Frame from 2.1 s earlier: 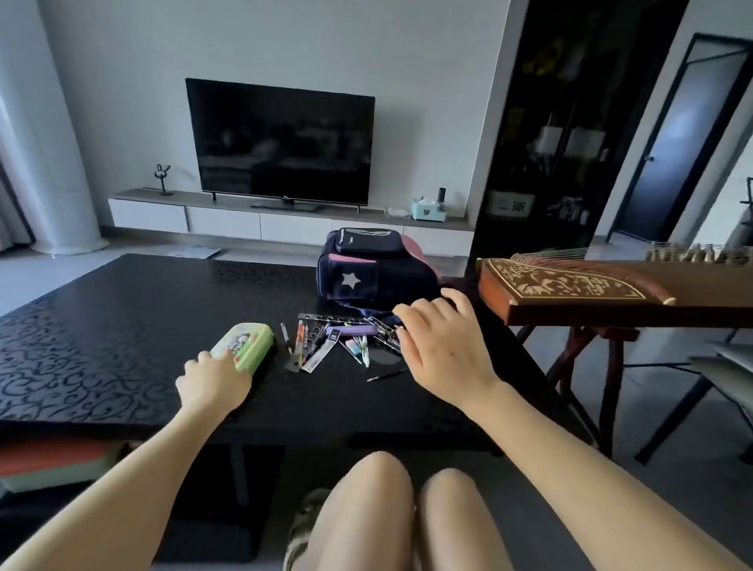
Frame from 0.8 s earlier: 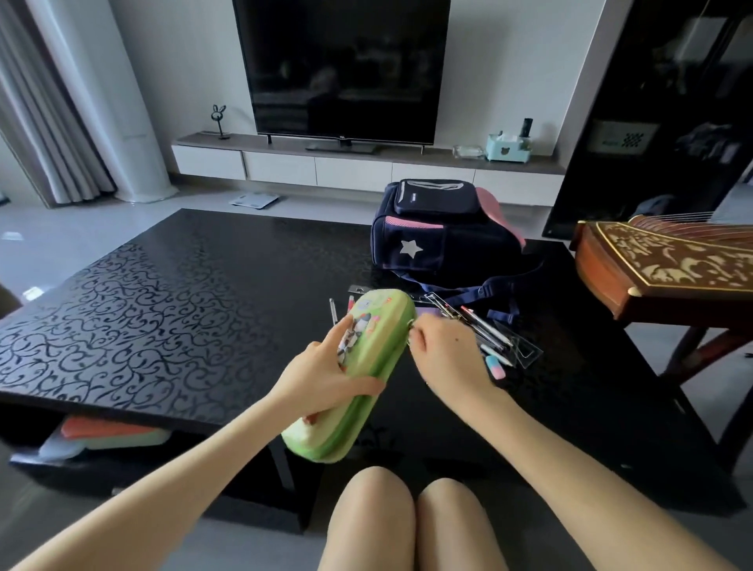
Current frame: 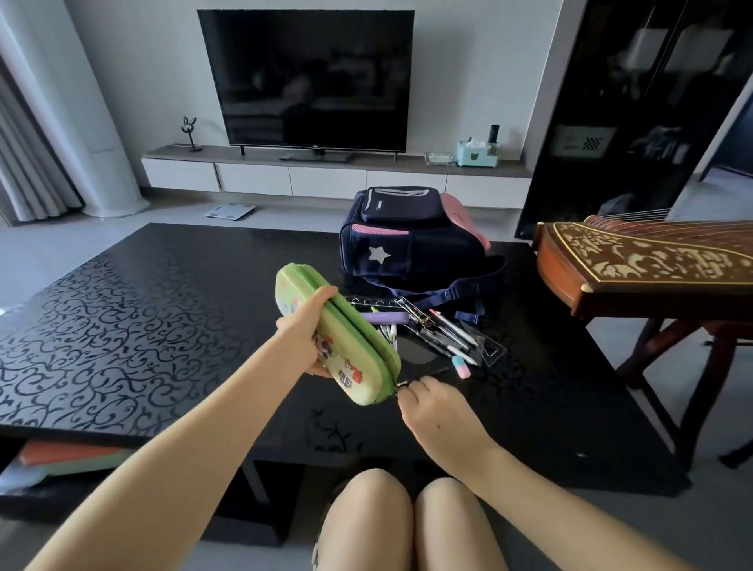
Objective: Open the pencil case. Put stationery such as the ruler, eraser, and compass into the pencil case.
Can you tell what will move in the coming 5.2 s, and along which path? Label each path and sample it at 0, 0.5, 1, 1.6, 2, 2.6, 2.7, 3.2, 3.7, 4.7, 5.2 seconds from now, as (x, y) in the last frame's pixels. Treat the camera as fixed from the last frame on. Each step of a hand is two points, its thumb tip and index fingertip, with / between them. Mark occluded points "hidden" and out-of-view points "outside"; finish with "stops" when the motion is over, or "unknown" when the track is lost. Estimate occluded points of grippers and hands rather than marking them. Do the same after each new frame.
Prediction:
green pencil case: (338, 333) (340, 328) (382, 405) (382, 422) (380, 408) (386, 419) stops
thin black pen refill: (421, 378) (421, 378) (421, 378) (421, 378) (415, 366) (405, 347) (403, 344) (339, 362) (420, 353) hidden hidden
left hand: (344, 287)/(315, 319) (369, 298)/(319, 280) (406, 440)/(420, 358) (363, 427)/(387, 379) (364, 348)/(367, 344) (355, 349)/(360, 338) (334, 348)/(341, 336) (328, 362)/(326, 356) (323, 362)/(316, 340) (373, 362)/(366, 372) (361, 348)/(363, 356)
right hand: (417, 427)/(412, 422) (422, 394)/(424, 387) (438, 425)/(432, 375) (433, 376)/(429, 364) (438, 350)/(441, 355) (429, 338)/(429, 342) (414, 349)/(408, 344) (338, 366)/(342, 374) (423, 357)/(425, 369) (385, 362)/(374, 367) (352, 336)/(345, 330)

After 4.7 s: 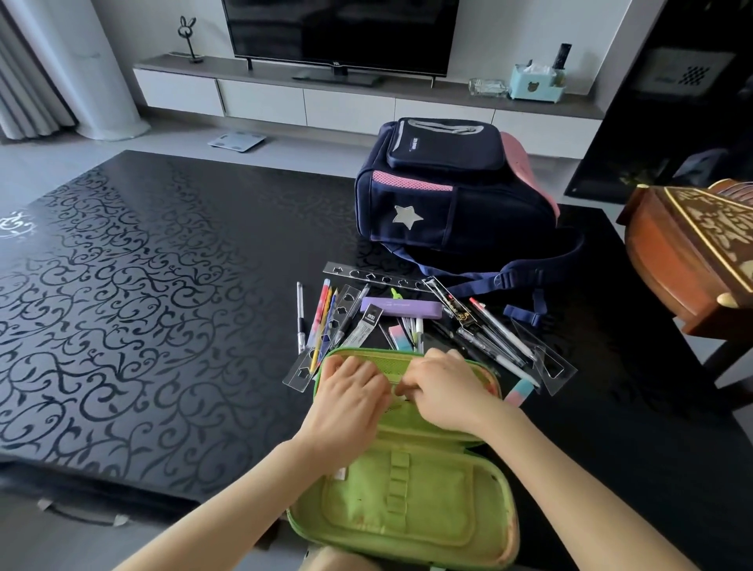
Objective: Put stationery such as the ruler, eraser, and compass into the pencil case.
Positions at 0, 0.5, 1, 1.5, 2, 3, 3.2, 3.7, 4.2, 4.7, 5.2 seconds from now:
green pencil case: (406, 457) (405, 451) (403, 453) (400, 450) (406, 451) (403, 449) (402, 446) stops
clear refill box with black label: (361, 330) (359, 339) (417, 336) (401, 388) (423, 381) stops
purple rectangular box: (401, 307) (401, 307) (401, 307) (401, 307) (401, 307) (401, 307) (401, 307) (403, 303) (371, 282) (372, 285) (367, 293)
green-tipped compass and refills bunch: (406, 323) (406, 323) (406, 323) (406, 323) (406, 323) (406, 323) (406, 323) (412, 316) (408, 315) (392, 314) (397, 326)
thin gray pen refill: (387, 337) (387, 337) (387, 337) (387, 337) (381, 327) (394, 385) hidden hidden hidden hidden hidden
left hand: (389, 389)/(378, 400) (373, 365)/(376, 374) (371, 397)/(371, 396) (377, 383)/(376, 392) (382, 397)/(383, 396) (385, 389)/(382, 391) (377, 368)/(375, 372) (387, 313)/(385, 286) (365, 291)/(348, 295) (371, 305)/(363, 299) (387, 389)/(392, 386)
right hand: (406, 382)/(390, 386) (362, 333)/(354, 321) (442, 342)/(440, 338) (410, 384)/(422, 397) (386, 332)/(395, 324) (400, 390)/(396, 395) (435, 313)/(439, 333) (418, 327)/(434, 317) (421, 326)/(429, 328) (408, 326)/(412, 321) (420, 348)/(432, 359)

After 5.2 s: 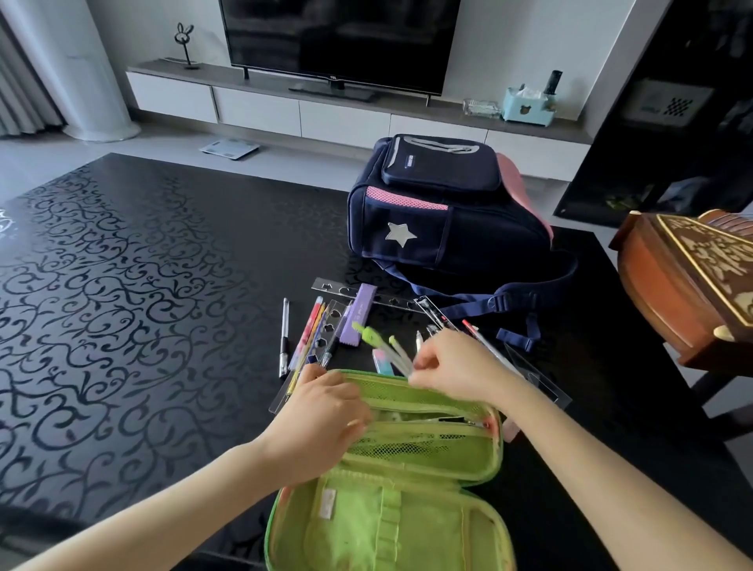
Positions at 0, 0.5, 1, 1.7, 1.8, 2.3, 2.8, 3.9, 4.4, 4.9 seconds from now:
green pencil case: (391, 476) (391, 477) (391, 475) (394, 471) (393, 472) (392, 477) (391, 476) (401, 472) (403, 466) (401, 475)
purple rectangular box: (358, 314) (358, 314) (358, 314) (362, 296) (358, 304) (430, 357) (412, 380) (388, 406) (413, 414) (413, 414)
thin black pen refill: (386, 343) (382, 343) (397, 412) hidden hidden hidden hidden hidden hidden hidden
black and gold refill box: (435, 314) (435, 314) (435, 314) (435, 314) (435, 314) (435, 314) (435, 314) (435, 314) (440, 318) (398, 388)
left hand: (376, 419)/(381, 416) (366, 428)/(368, 431) (363, 423)/(373, 423) (355, 319)/(343, 320) (344, 323)/(336, 330) (374, 392)/(378, 383) (340, 386)/(356, 385) (362, 404)/(362, 394) (380, 422)/(374, 399) (384, 420)/(373, 415)
right hand: (411, 375)/(424, 387) (404, 364)/(412, 363) (410, 413)/(413, 414) (439, 364)/(429, 370) (436, 365)/(427, 372) (422, 365)/(431, 346) (413, 394)/(413, 373) (410, 437)/(395, 425) (453, 341)/(461, 343) (421, 407)/(416, 399)

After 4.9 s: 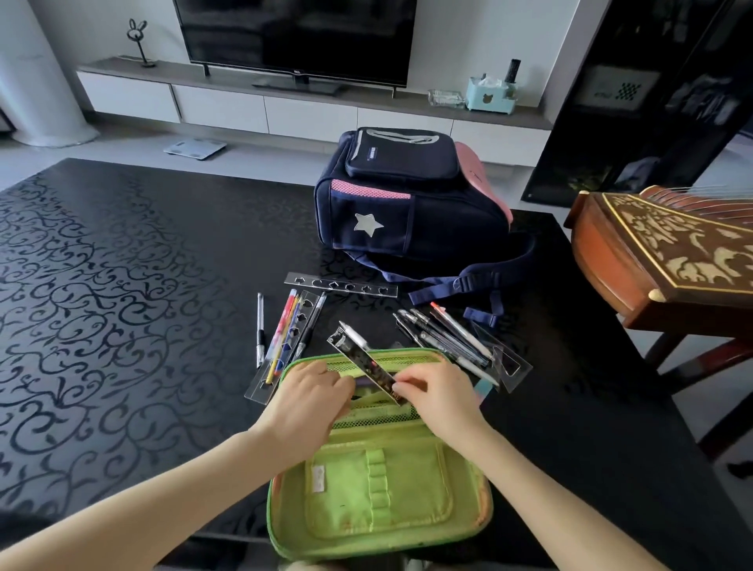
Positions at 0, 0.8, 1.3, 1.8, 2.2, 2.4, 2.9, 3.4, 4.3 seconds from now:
clear triangular set square: (508, 364) (508, 364) (508, 364) (508, 364) (506, 358) (503, 359) (537, 378) (418, 510) (373, 498)
second clear set square: hidden hidden hidden hidden (505, 368) (505, 368) (505, 368) (505, 368) (485, 350)
left hand: (358, 397)/(347, 395) (355, 381)/(355, 366) (416, 397)/(428, 406) (370, 382)/(368, 392) (323, 381)/(312, 382) (351, 403)/(344, 407) (349, 532)/(367, 476) (343, 409)/(335, 405) (342, 399)/(338, 385)
right hand: (391, 383)/(388, 377) (442, 362)/(411, 347) (452, 400)/(445, 385) (457, 398)/(446, 390) (515, 359)/(527, 353) (501, 372)/(529, 359) (552, 384)/(562, 364) (451, 510)/(445, 507) (506, 368)/(494, 358)

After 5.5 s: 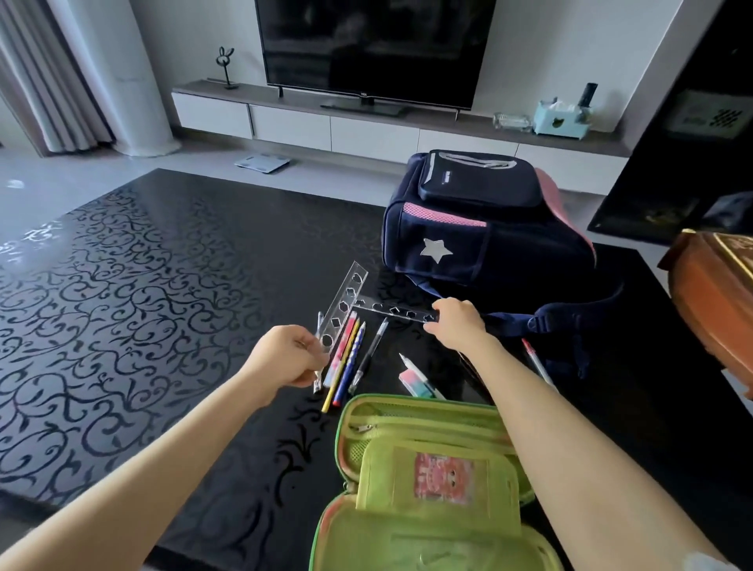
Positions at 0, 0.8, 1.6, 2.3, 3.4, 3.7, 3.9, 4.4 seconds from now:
green pencil case: (433, 494) (433, 494) (433, 494) (431, 502) (443, 544) (443, 546) (442, 542) (435, 539)
clear stencil ruler: (339, 318) (389, 316) outside outside hidden hidden hidden hidden
clear stencil ruler: (394, 311) (389, 295) outside outside hidden hidden hidden hidden
clear protractor: hidden hidden hidden hidden (501, 429) (500, 431) (495, 419) (489, 410)
left hand: (325, 359)/(319, 357) (390, 388)/(385, 383) (348, 497)/(377, 480) (359, 472)/(374, 465) (400, 500)/(421, 465) (399, 504)/(420, 469) (401, 485)/(418, 453) (396, 477)/(414, 451)
right hand: (427, 321)/(437, 309) (392, 339)/(397, 344) outside/(452, 559) (505, 487)/(486, 476) (479, 433)/(462, 392) (483, 437)/(461, 379) (484, 432)/(487, 388) (485, 426)/(510, 416)

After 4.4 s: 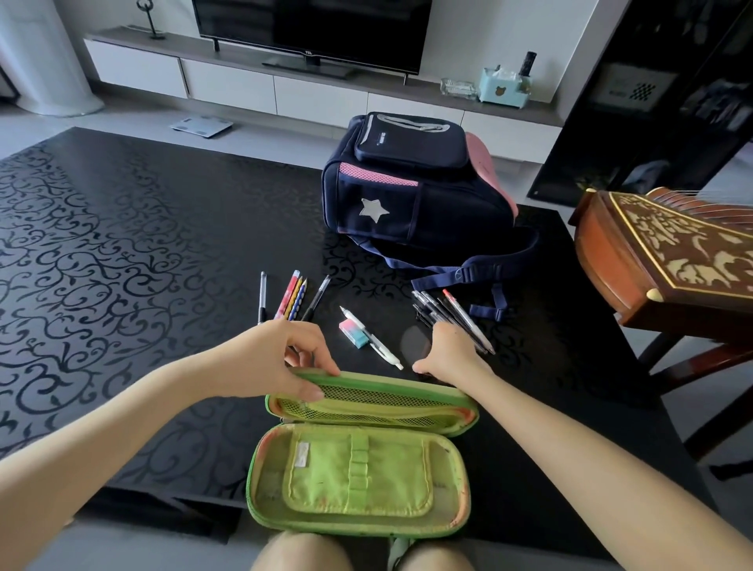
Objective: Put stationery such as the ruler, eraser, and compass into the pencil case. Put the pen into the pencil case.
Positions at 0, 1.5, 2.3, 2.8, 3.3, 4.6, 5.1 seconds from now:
green pencil case: (362, 447) (368, 417) stops
clear protractor: (416, 347) (517, 498) (400, 470) hidden hidden hidden hidden
black pen: (430, 336) (430, 336) (430, 336) (430, 336) (436, 327) (359, 496) (369, 497)
left hand: (327, 400)/(341, 377) (334, 337)/(340, 316) (347, 403)/(332, 413) (353, 458)/(343, 454) (315, 341)/(324, 341) (341, 455)/(342, 456) (352, 395)/(354, 401)
right hand: (415, 364)/(435, 352) (537, 525)/(531, 498) (437, 473)/(426, 477) (485, 384)/(487, 410) (460, 345)/(462, 340) (393, 492)/(396, 490) (485, 342)/(477, 337)

